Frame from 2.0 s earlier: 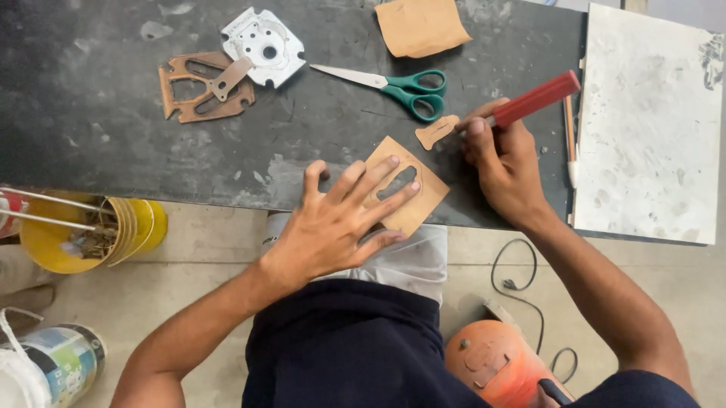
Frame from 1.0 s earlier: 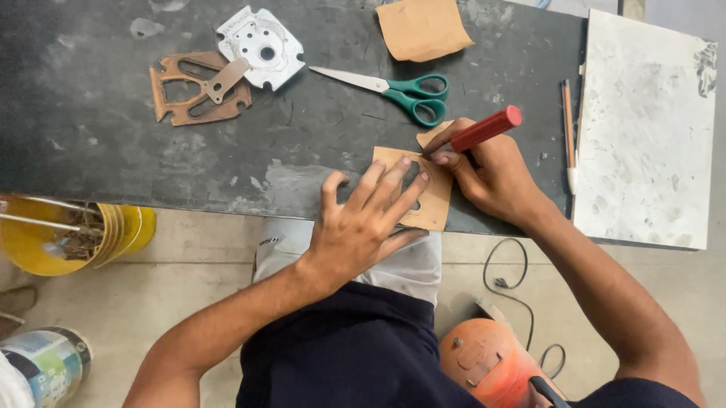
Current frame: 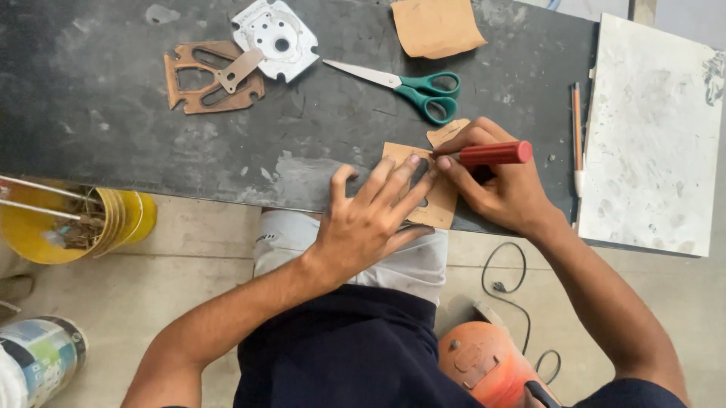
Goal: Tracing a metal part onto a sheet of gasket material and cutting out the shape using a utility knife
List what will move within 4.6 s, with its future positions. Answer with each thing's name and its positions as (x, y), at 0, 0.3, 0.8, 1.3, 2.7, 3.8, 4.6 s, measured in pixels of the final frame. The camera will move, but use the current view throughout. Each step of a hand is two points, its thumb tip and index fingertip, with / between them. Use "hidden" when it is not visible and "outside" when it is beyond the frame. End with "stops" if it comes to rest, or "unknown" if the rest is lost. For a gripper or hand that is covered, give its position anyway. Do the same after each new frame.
red-handled utility knife: (484, 154) (481, 150) (446, 159) (449, 162) hidden (454, 167) (454, 167)
right hand: (441, 159)/(438, 156) (463, 168)/(476, 138) (449, 162)/(455, 165) (446, 178)/(448, 165) (450, 164)/(452, 171) (447, 182)/(455, 172) (447, 182)/(458, 174)

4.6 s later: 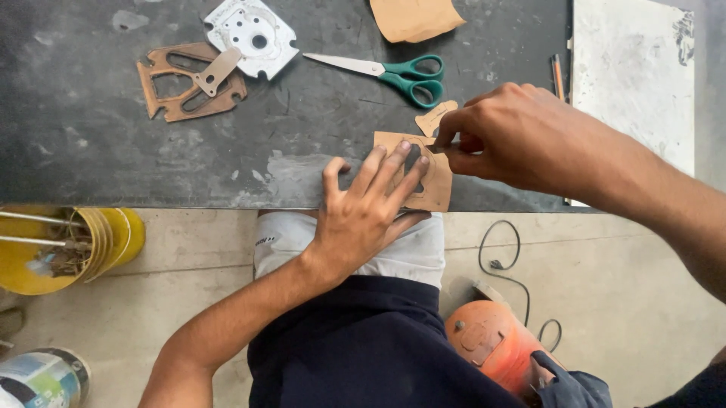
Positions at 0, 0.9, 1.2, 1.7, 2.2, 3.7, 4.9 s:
red-handled utility knife: (447, 146) (443, 147) hidden hidden hidden (463, 149) (459, 149)
left hand: (426, 210)/(425, 157) (425, 212)/(425, 157) (427, 210)/(423, 155) (425, 212)/(424, 156) (424, 209)/(423, 155) (443, 204)/(437, 158) (442, 206)/(437, 156)
right hand: (441, 162)/(451, 153) (450, 150)/(467, 160) (451, 149)/(472, 157) (441, 159)/(461, 161) (441, 166)/(451, 164) (462, 162)/(455, 151) (451, 168)/(449, 156)

